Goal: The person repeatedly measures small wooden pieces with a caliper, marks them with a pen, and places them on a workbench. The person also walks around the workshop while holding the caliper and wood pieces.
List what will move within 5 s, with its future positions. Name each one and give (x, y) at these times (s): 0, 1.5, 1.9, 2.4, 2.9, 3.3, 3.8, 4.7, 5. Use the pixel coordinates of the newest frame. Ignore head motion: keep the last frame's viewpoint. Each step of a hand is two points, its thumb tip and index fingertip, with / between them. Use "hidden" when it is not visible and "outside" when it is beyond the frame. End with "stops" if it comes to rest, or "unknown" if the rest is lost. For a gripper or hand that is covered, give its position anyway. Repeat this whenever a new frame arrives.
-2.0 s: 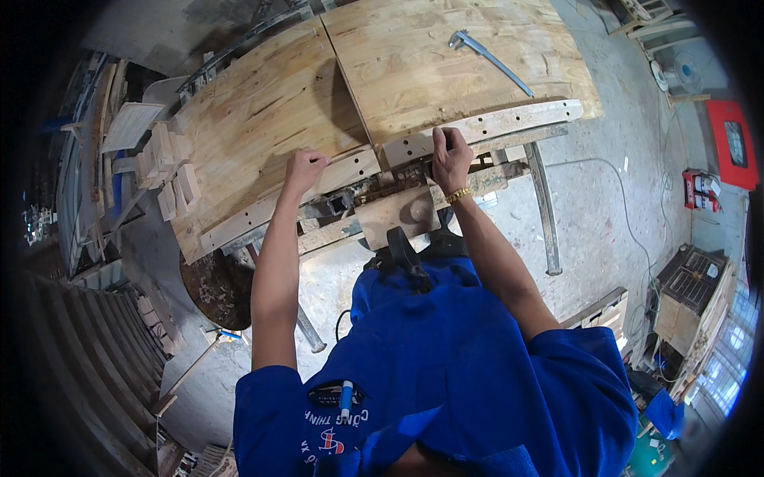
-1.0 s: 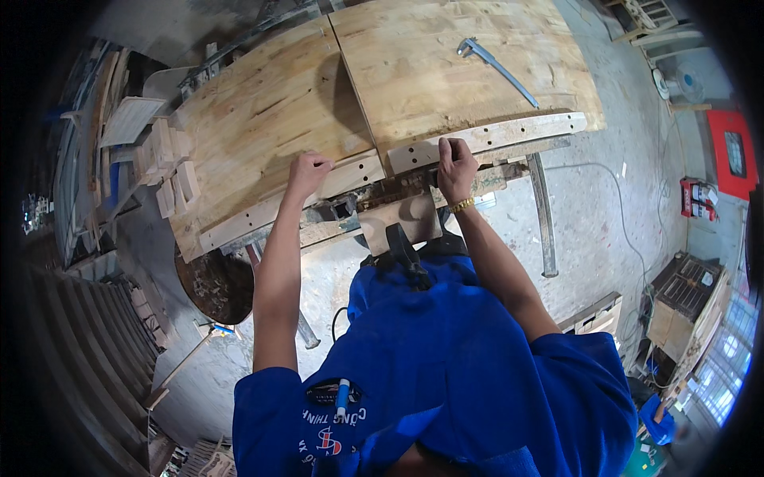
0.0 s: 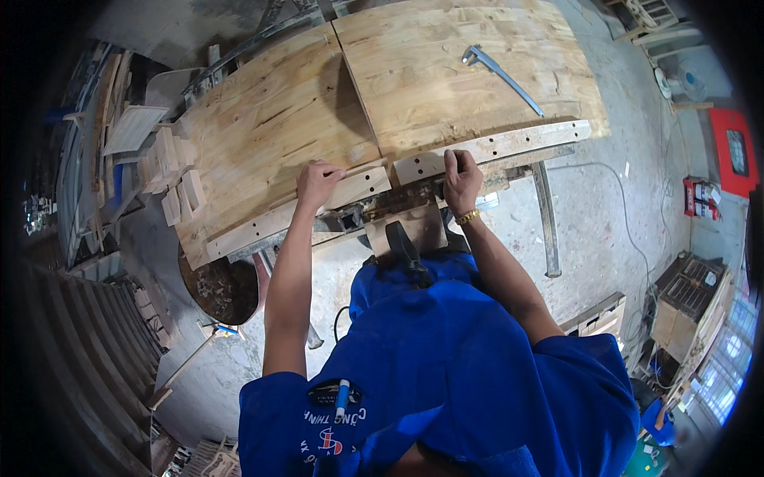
wooden sliding saw table: (365, 113) (366, 113) (366, 112) (367, 111) (369, 118) (369, 107) (418, 186) stops
left hand: (342, 173)/(341, 171) (340, 171)/(338, 169) (341, 171)/(340, 169) (341, 169)/(339, 167) (342, 167)/(340, 166) (330, 166)/(328, 164) (330, 176)/(325, 170) (549, 319)/(545, 317) (554, 316)/(549, 318)
right hand: (448, 150)/(448, 155) (447, 148)/(448, 152) (447, 148)/(449, 151) (448, 147)/(450, 151) (448, 147)/(451, 149) (443, 148)/(447, 151) (463, 355)/(460, 357) (553, 336)/(551, 335) (566, 315)/(567, 316)

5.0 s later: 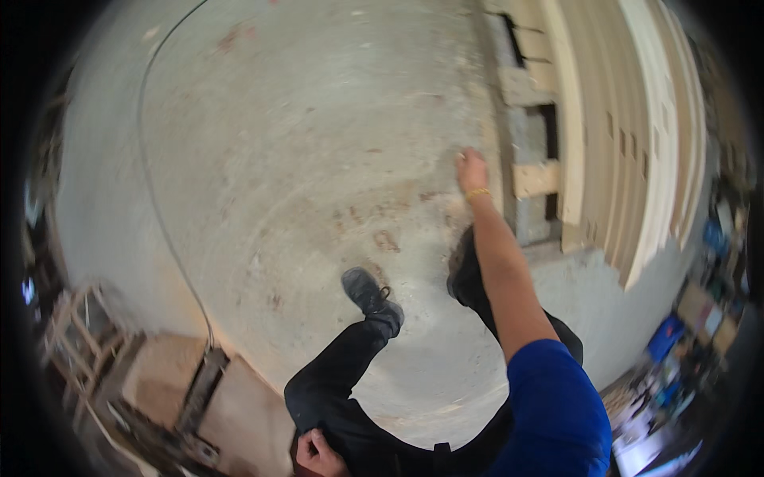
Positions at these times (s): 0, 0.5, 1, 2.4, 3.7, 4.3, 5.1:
steel vernier caliper: (135, 441) (135, 441) (135, 441) (156, 470) hidden hidden hidden
small wooden piece: (461, 156) hidden hidden outside hidden hidden hidden

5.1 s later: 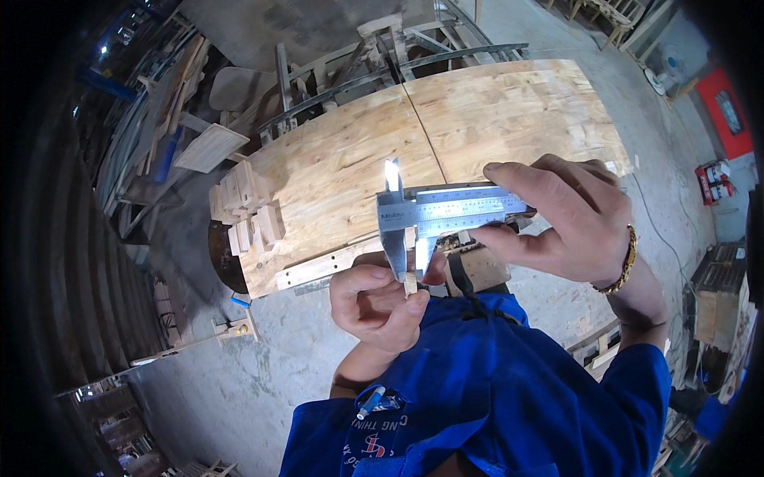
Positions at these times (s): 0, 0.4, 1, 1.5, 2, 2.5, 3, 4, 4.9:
steel vernier caliper: (463, 207) (548, 131) (556, 150) stops
small wooden piece: (411, 284) (427, 251) (470, 246) (461, 238) (465, 240) hidden hidden hidden hidden
left hand: (419, 295)/(373, 270) (427, 261)/(417, 253) (475, 250)/(474, 247) (465, 242)/(461, 232) (464, 248)/(466, 245) (439, 248)/(435, 252) (416, 214)/(417, 214) (427, 216)/(426, 216) (422, 211)/(418, 209)
right hand: (489, 224)/(496, 170) (545, 142)/(554, 143) (504, 189)/(500, 190) (464, 237)/(466, 232) (466, 245)/(464, 238) (478, 282)/(474, 279) (503, 215)/(500, 213) (508, 202)/(509, 199) (500, 197)/(502, 194)

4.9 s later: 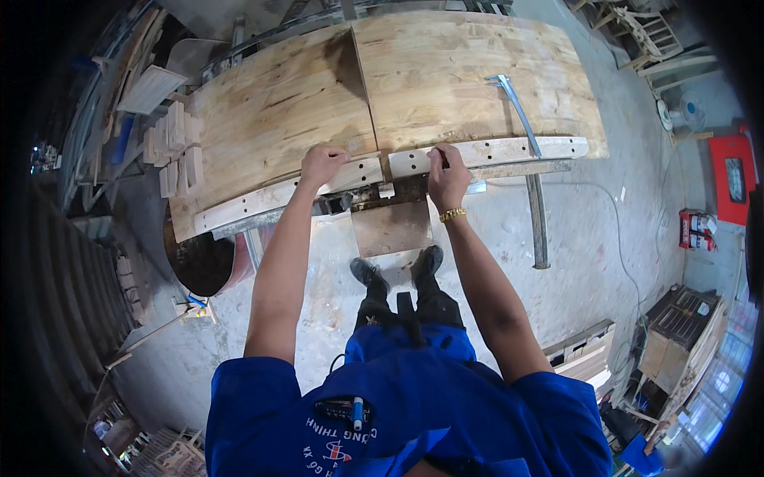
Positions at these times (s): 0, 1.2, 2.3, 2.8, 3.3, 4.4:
left hand: (349, 157)/(346, 155) (350, 152)/(348, 150) (348, 150)/(348, 150) (350, 153)/(349, 154) (355, 158)/(355, 157) (401, 168)/(400, 152)
right hand: (435, 149)/(439, 146) (435, 147)/(439, 143) (436, 145)/(440, 142) (436, 149)/(440, 144) (443, 127)/(444, 117) (413, 159)/(413, 153)

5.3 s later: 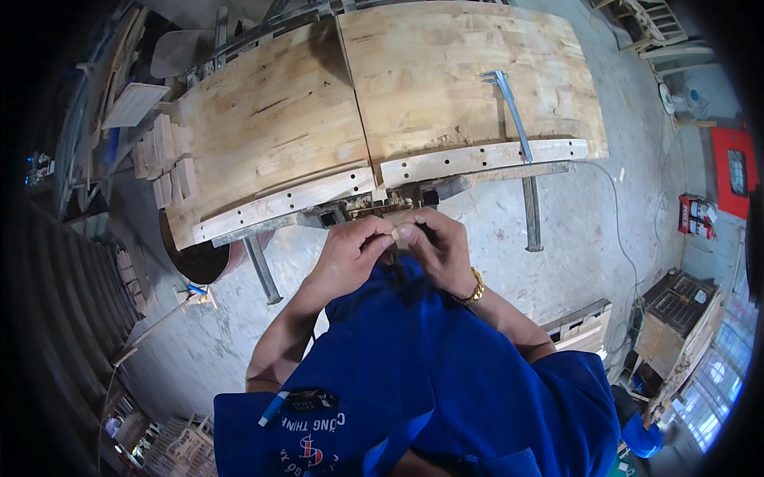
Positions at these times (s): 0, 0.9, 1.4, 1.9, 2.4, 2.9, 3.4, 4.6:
steel vernier caliper: (513, 112) (513, 112) (513, 112) (511, 90) (421, 181) (402, 181) (401, 183) (516, 118)
small wooden piece: (398, 235) (396, 235) (391, 215) (384, 214) (355, 239) (341, 242) (339, 244) hidden
left hand: (390, 237)/(392, 236) (384, 244)/(387, 246) (387, 224)/(388, 211) (383, 224)/(374, 209) (354, 244)/(338, 240) (346, 246)/(326, 245) (346, 257)/(295, 213) (334, 156)/(336, 150)
right hand: (404, 230)/(403, 227) (401, 234)/(403, 231) (403, 221)/(402, 212) (503, 91)/(514, 95) (435, 220)/(458, 167) (416, 225)/(450, 174) (410, 226)/(456, 181) (439, 138)/(437, 132)

